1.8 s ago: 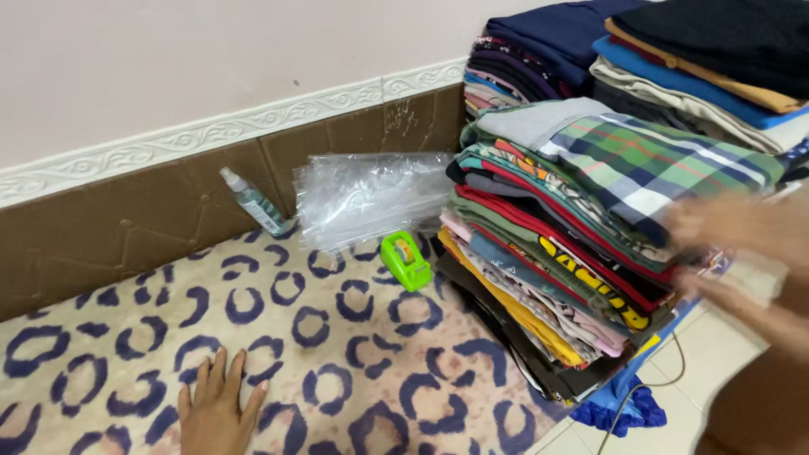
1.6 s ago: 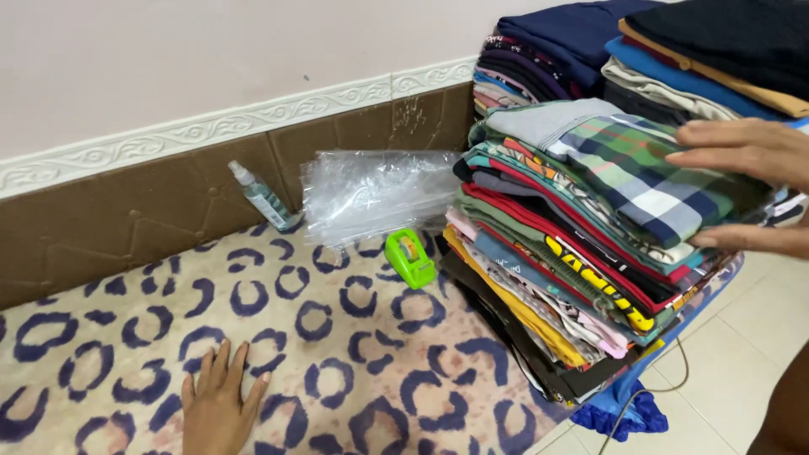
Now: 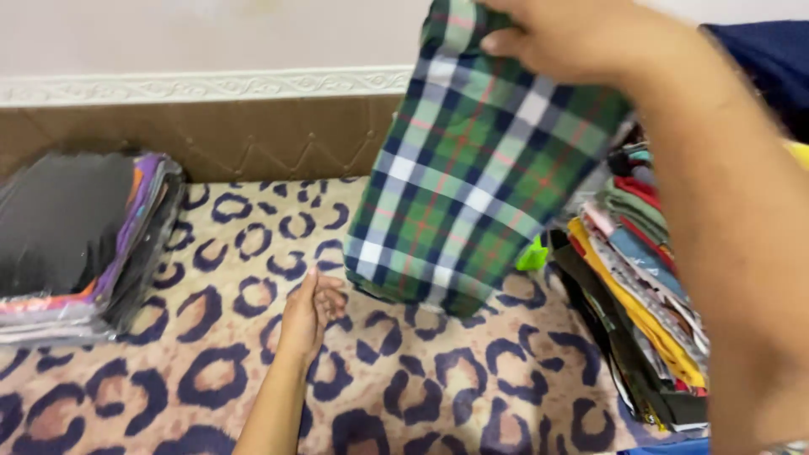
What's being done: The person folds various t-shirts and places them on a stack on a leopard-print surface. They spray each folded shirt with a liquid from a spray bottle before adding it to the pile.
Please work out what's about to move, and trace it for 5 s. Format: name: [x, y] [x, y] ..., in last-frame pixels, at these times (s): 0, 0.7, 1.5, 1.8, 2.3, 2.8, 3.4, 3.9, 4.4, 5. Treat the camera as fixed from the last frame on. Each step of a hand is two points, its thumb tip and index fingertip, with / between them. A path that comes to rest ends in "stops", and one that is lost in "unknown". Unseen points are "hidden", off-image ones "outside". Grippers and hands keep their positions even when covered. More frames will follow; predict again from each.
green plaid shirt with gray panel: [474, 164] [411, 314] [409, 307] [409, 307] [411, 305] [412, 300] [412, 308] [412, 303] [412, 303] [413, 294]
left hand: [311, 271]/[339, 283] [361, 292]/[336, 274] [402, 309]/[368, 267] [416, 342]/[372, 293] [379, 402]/[354, 361] [375, 390]/[360, 351] [369, 392]/[357, 359] [423, 357]/[395, 310] [369, 321]/[339, 298] [368, 265]/[346, 231]
right hand: [484, 57]/[471, 28] [448, 313]/[446, 299] [461, 260]/[459, 232] [437, 337]/[436, 291] [492, 373]/[491, 362] [490, 354]/[489, 349] [488, 374]/[493, 356] [431, 344]/[425, 306] [445, 311]/[461, 279] [441, 260]/[455, 244]

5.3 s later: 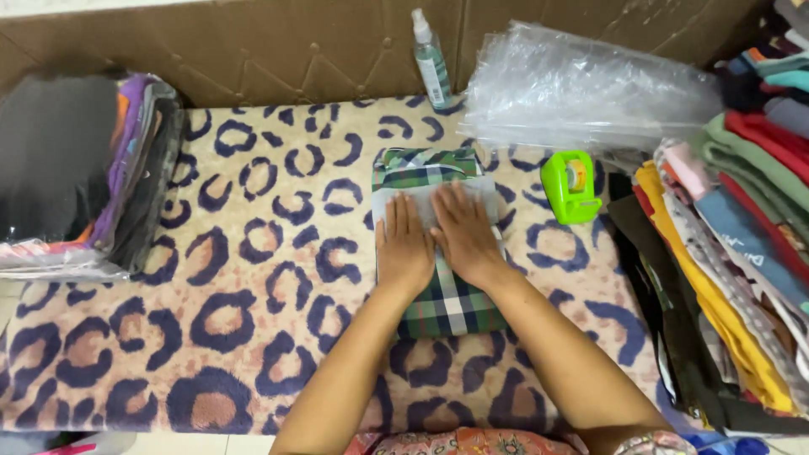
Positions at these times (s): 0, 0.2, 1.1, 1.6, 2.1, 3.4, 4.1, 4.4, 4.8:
small clear spray bottle: [431, 63] [431, 63] [431, 63] [431, 63] [431, 63] [410, 57] [450, 152] [553, 303] [568, 303]
left hand: [429, 235]/[403, 198] [428, 232]/[387, 198] [415, 281]/[378, 247] [436, 230]/[400, 198] [424, 254]/[382, 223] [356, 210]/[322, 193] [357, 214]/[326, 196] [357, 214]/[334, 194] [356, 213]/[338, 197]
right hand: [437, 228]/[440, 192] [438, 231]/[459, 188] [486, 271]/[504, 233] [435, 231]/[463, 187] [457, 241]/[488, 200] [412, 87]/[409, 19] [466, 127]/[503, 59] [571, 281]/[586, 200] [570, 302]/[609, 256]

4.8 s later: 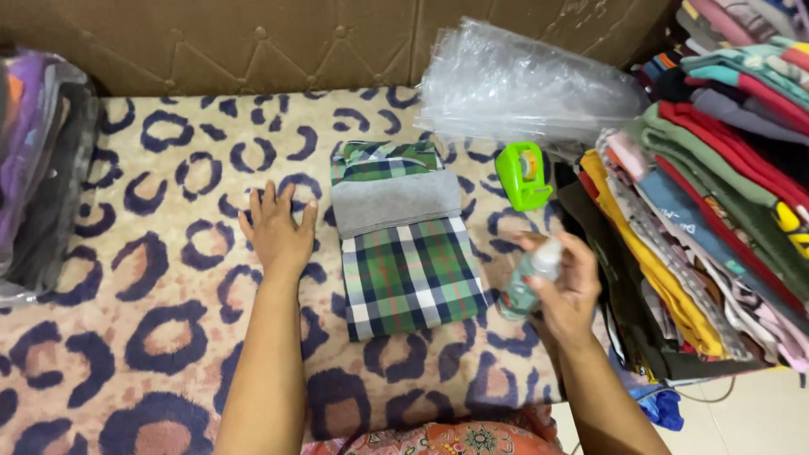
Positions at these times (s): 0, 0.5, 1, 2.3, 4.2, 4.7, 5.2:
small clear spray bottle: [530, 281] [539, 273] [502, 308] [549, 212] [401, 75] stops
right hand: [531, 280]/[563, 235] [535, 274]/[580, 214] [476, 300]/[481, 251] [522, 219]/[575, 164] unknown

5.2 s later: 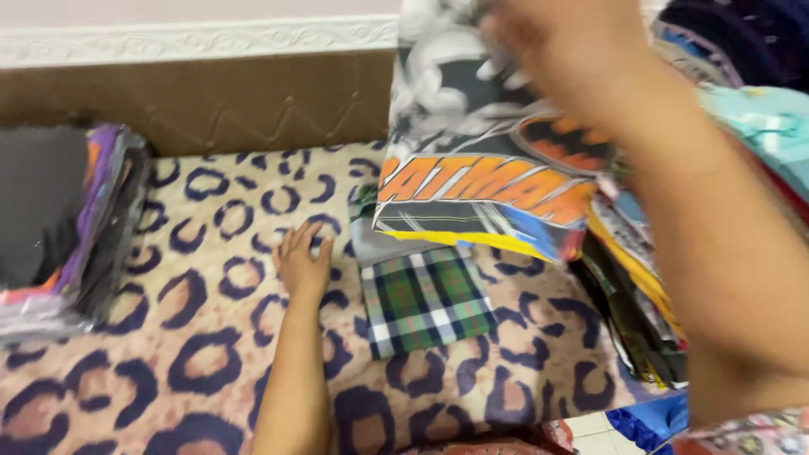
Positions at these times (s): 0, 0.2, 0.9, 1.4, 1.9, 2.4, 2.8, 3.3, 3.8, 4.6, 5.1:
Batman print t-shirt: [487, 145] [393, 192] [424, 272] [427, 271] [425, 279] [427, 276] [422, 280] stops
small clear spray bottle: [417, 127] [417, 127] [417, 127] [417, 127] [417, 127] [417, 127] [417, 127] [417, 127] [417, 127] [497, 236] [500, 320]
left hand: [330, 239]/[322, 225] [318, 239]/[317, 224] [383, 264]/[361, 244] [390, 305]/[374, 270] [385, 326]/[382, 298] [389, 319]/[377, 283] [416, 346]/[390, 301] [421, 261]/[377, 234] [317, 237]/[292, 227] stops
right hand: [474, 52]/[459, 40] [422, 182]/[418, 185] [480, 307]/[490, 312] [482, 314]/[494, 323] [485, 323]/[499, 330] [486, 316]/[499, 308] [455, 340]/[458, 283] [420, 269]/[427, 224] [404, 148]/[439, 96] [481, 227]/[492, 158] [479, 326]/[471, 290]

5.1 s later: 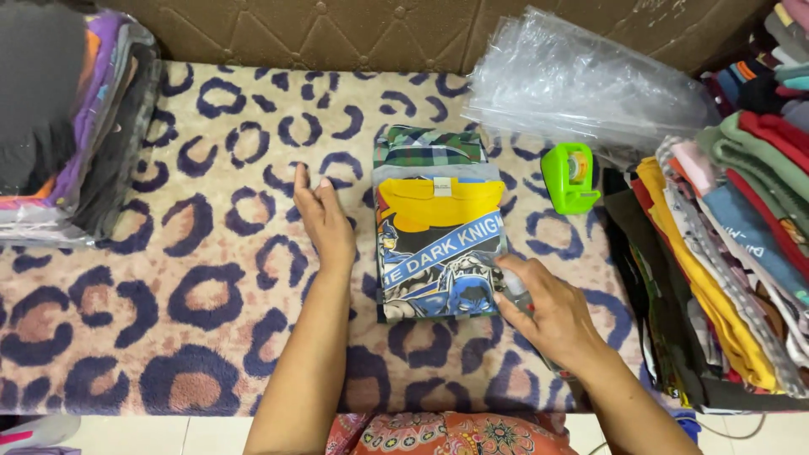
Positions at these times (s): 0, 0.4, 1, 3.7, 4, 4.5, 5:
small clear spray bottle: [521, 298] [539, 180] [454, 60] hidden [461, 64] stops
left hand: [327, 182]/[303, 166] [327, 183]/[303, 166] [328, 175]/[303, 157] [318, 182]/[329, 166] [355, 185]/[361, 178] [389, 212]/[382, 176] [388, 215]/[385, 178]
right hand: [497, 301]/[495, 261] [517, 161]/[581, 101] [438, 60]/outside unknown

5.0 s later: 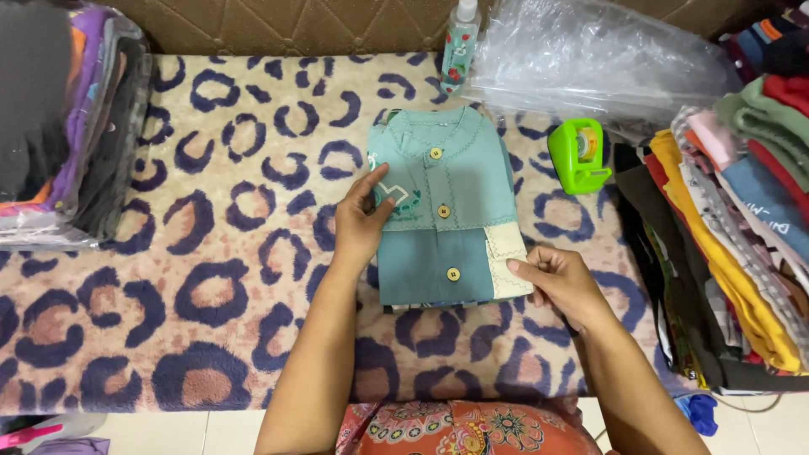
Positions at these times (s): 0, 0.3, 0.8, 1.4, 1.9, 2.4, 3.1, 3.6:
small clear spray bottle: [460, 44] [460, 44] [460, 44] [460, 44] [460, 44] [477, 31] [551, 281] [546, 244]
left hand: [391, 204]/[386, 167] [387, 210]/[387, 169] [393, 208]/[389, 165] [455, 243]/[399, 197] [334, 160]/[312, 131] [329, 155]/[307, 136] stops
right hand: [514, 265]/[529, 281] [516, 265]/[530, 280] [514, 269]/[529, 281] [471, 266]/[503, 210] [455, 71]/outside [484, 21]/outside [512, 269]/[520, 225] [511, 219]/[534, 176]

